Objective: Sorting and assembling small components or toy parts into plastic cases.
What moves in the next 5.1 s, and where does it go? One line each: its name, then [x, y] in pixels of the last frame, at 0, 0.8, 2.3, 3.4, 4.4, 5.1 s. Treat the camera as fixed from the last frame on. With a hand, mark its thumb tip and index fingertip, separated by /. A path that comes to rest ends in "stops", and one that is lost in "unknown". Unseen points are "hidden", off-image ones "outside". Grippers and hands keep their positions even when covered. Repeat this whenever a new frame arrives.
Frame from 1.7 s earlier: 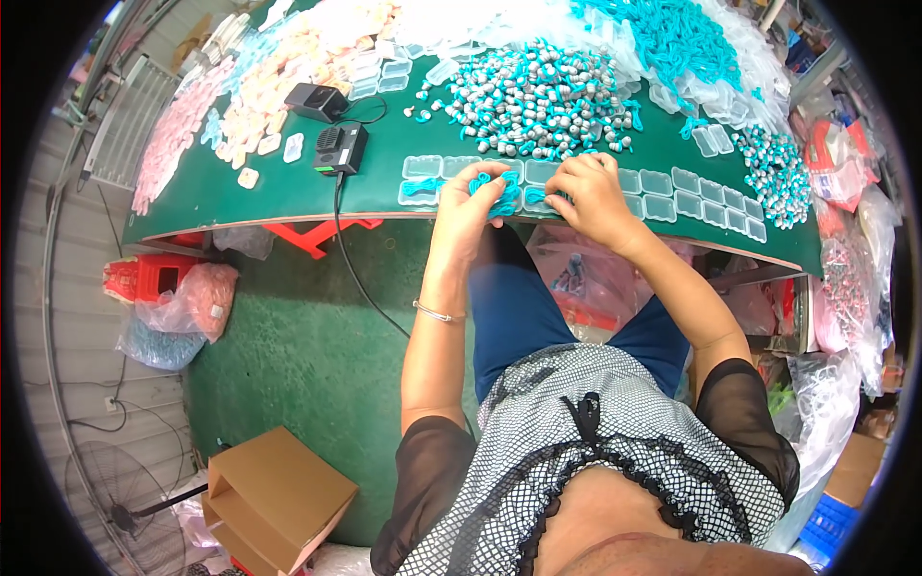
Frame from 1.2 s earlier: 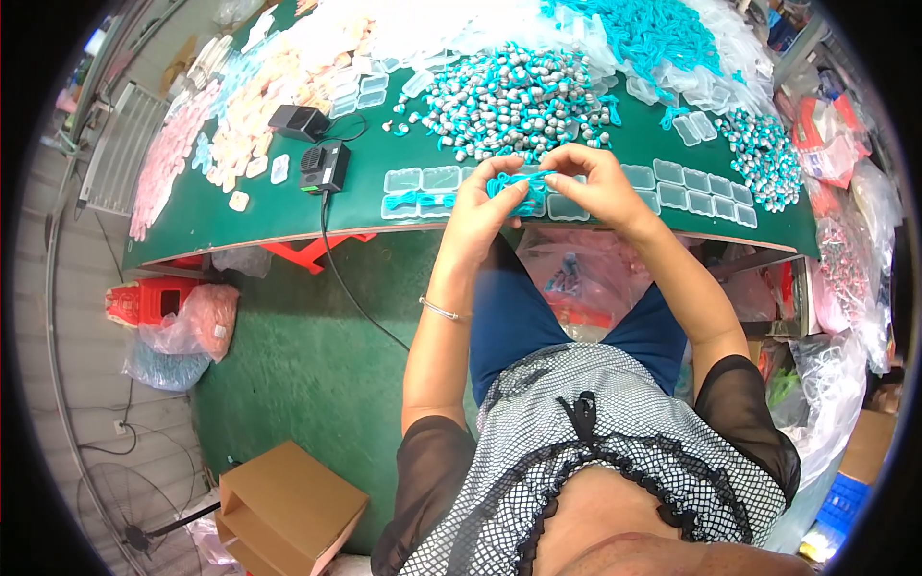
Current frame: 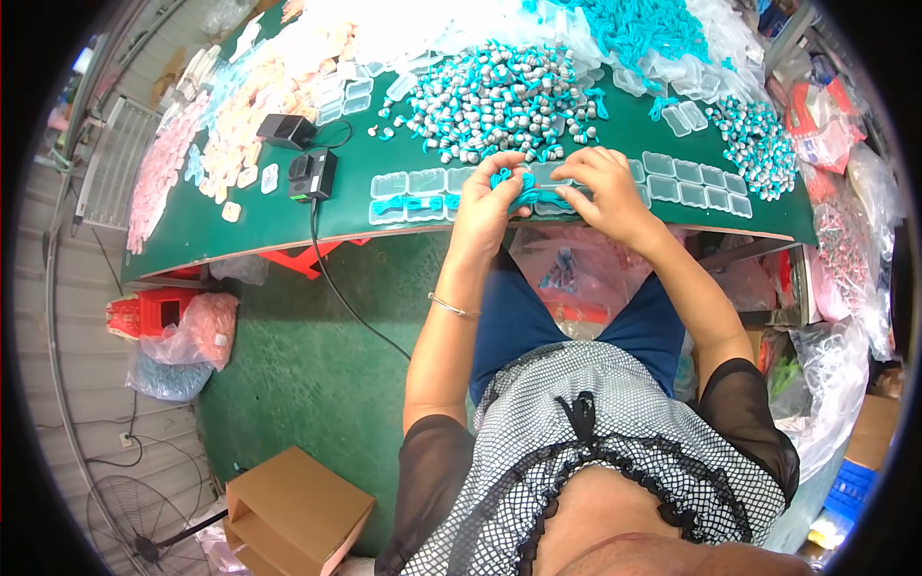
bunch of teal plastic pieces: [513, 187] [563, 165] [552, 180] [577, 191] [604, 181] [617, 183]
teal plastic piece: hidden [571, 176] [571, 191] [585, 194] stops
left hand: [523, 174]/[523, 159] [578, 153]/[570, 137] [561, 169]/[560, 153] [590, 158]/[591, 148] [610, 142]/[611, 137] [620, 158]/[619, 139]
right hand: [564, 197]/[560, 182] [595, 189]/[592, 174] [588, 195]/[590, 185] [630, 195]/[632, 183] [671, 187]/[671, 177] [658, 187]/[661, 182]

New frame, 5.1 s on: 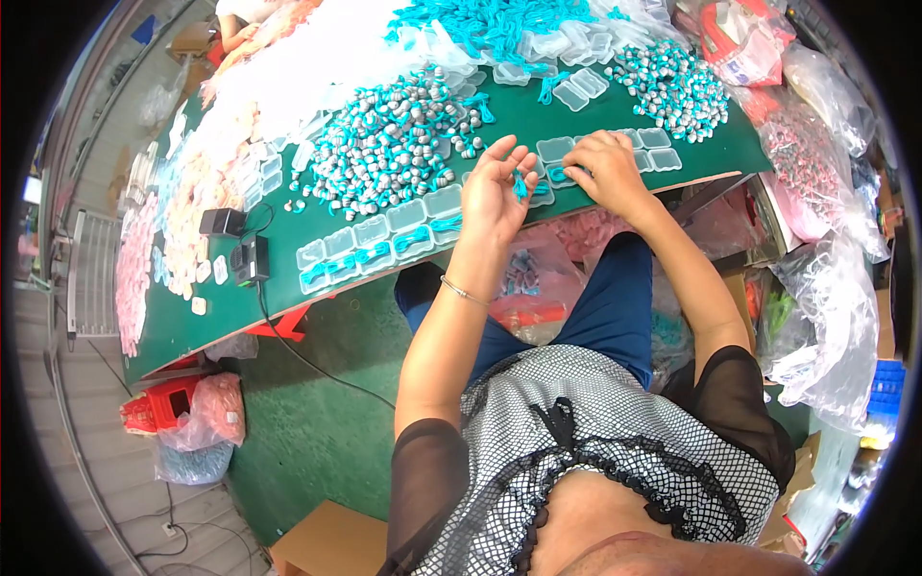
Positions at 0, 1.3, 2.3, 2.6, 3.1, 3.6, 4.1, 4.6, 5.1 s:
teal plastic piece: [547, 88] [547, 88] [546, 86] [554, 92] [649, 148] [654, 155] stops
teal plastic piece: hidden [536, 68] [536, 68] [549, 71] [657, 151] stops
left hand: [512, 158]/[511, 139] [555, 172]/[558, 154] [546, 103]/[532, 86] [543, 104]/[538, 98] [621, 158]/[623, 148] [620, 161]/[621, 145] [625, 164]/[621, 151] [602, 173]/[603, 160] [600, 167]/[604, 154]
right hand: [569, 171]/[571, 166] [606, 169]/[606, 158] [560, 88]/[552, 83] [558, 71]/[559, 69] [668, 156]/[667, 146] [663, 158]/[664, 147] [659, 160]/[658, 148] [638, 118]/[636, 110] [640, 115]/[635, 109]

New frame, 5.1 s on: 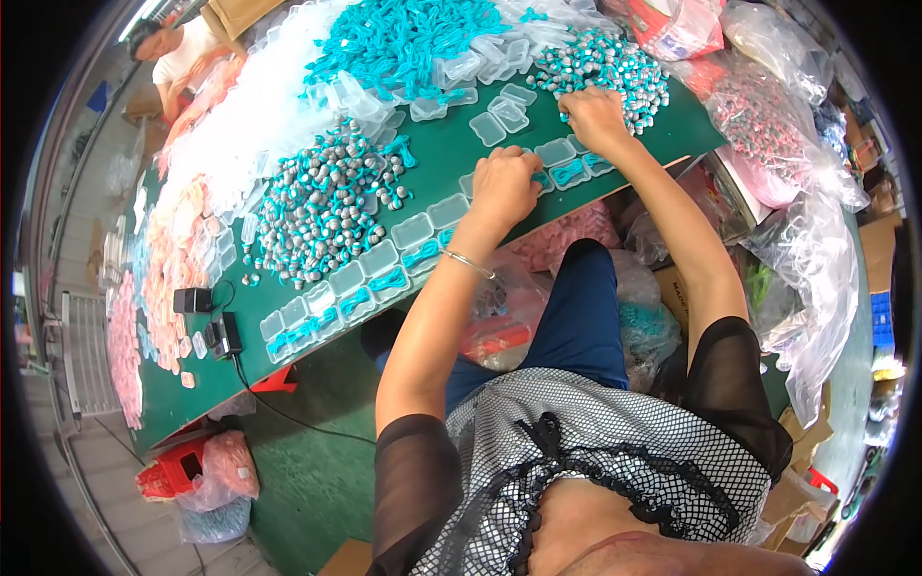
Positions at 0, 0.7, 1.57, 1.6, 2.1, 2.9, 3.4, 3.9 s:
silver and teal bead: hidden hidden [505, 171] [516, 168] [596, 158] [496, 159] [458, 174] [454, 163]
silver and teal bead: hidden hidden [578, 128] [586, 129] [609, 154] [590, 156] [519, 163] [556, 158]
left hand: [535, 186]/[536, 171] [409, 182]/[409, 166] [503, 171]/[499, 165] [515, 169]/[511, 163] [587, 162]/[582, 154] [491, 163]/[484, 156] [456, 178]/[448, 174] [412, 184]/[412, 175]
right hand: [572, 118]/[566, 113] [575, 109]/[564, 106] [586, 137]/[584, 123] [592, 138]/[590, 124] [617, 163]/[618, 153] [601, 163]/[602, 154] [533, 168]/[533, 162] [569, 165]/[570, 158]

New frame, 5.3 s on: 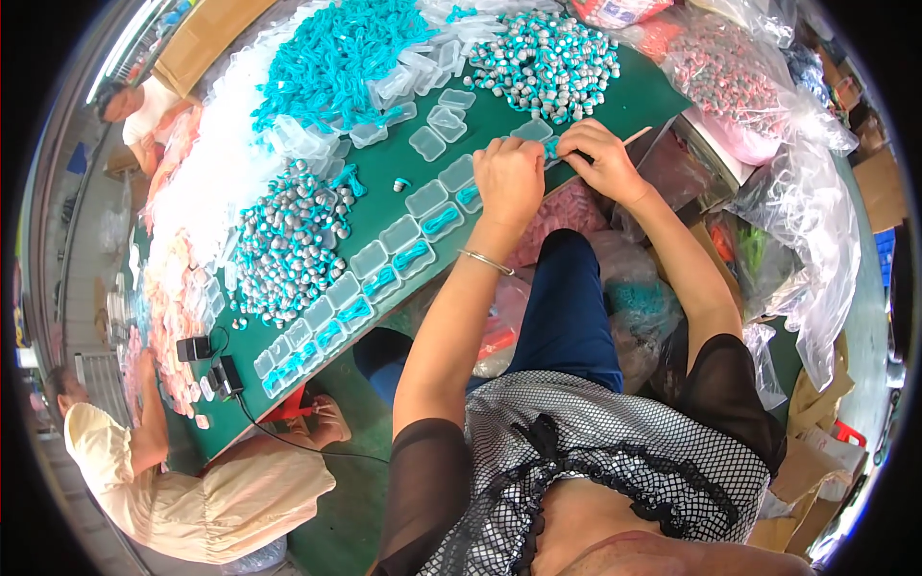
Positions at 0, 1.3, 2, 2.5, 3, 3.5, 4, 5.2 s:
silver and teal bead: [401, 184] [401, 184] [428, 171] [476, 151] hidden hidden hidden hidden
left hand: [538, 157]/[538, 155] [466, 154]/[466, 141] [426, 173]/[425, 178] [344, 226]/[341, 225] [472, 181]/[467, 176] [512, 180]/[513, 176] [513, 179]/[510, 179] [344, 225]/[348, 221]
right hand: [569, 156]/[567, 151] [565, 142]/[558, 132] [440, 181]/[432, 170] [486, 157]/[477, 145] [540, 162]/[534, 153] [542, 169]/[538, 165] [542, 166]/[538, 160] [472, 87]/[471, 80]

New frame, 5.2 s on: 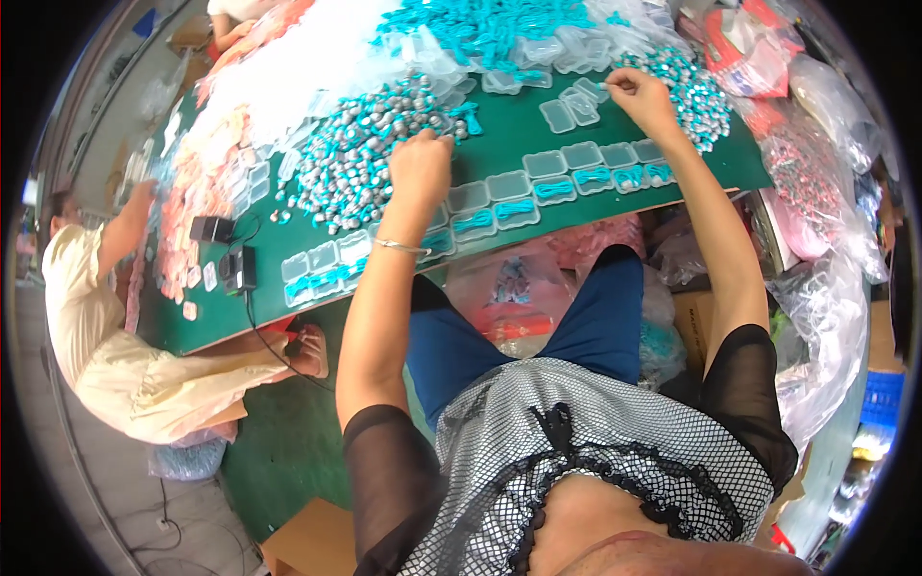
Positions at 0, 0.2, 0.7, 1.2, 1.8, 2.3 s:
silver and teal bead: hidden [482, 130] [588, 141] [590, 173] [593, 175] hidden
silver and teal bead: [605, 85] [597, 97] [596, 144] [600, 174] [601, 176] hidden
left hand: [440, 156]/[444, 154] [478, 138]/[475, 138] [581, 136]/[580, 139] [585, 180]/[581, 174] [581, 182]/[580, 176] [568, 174]/[565, 164]
right hand: [607, 87]/[607, 80] [603, 104]/[600, 97] [604, 151]/[601, 143] [608, 182]/[609, 175] [611, 182]/[613, 176] [623, 107]/[632, 103]

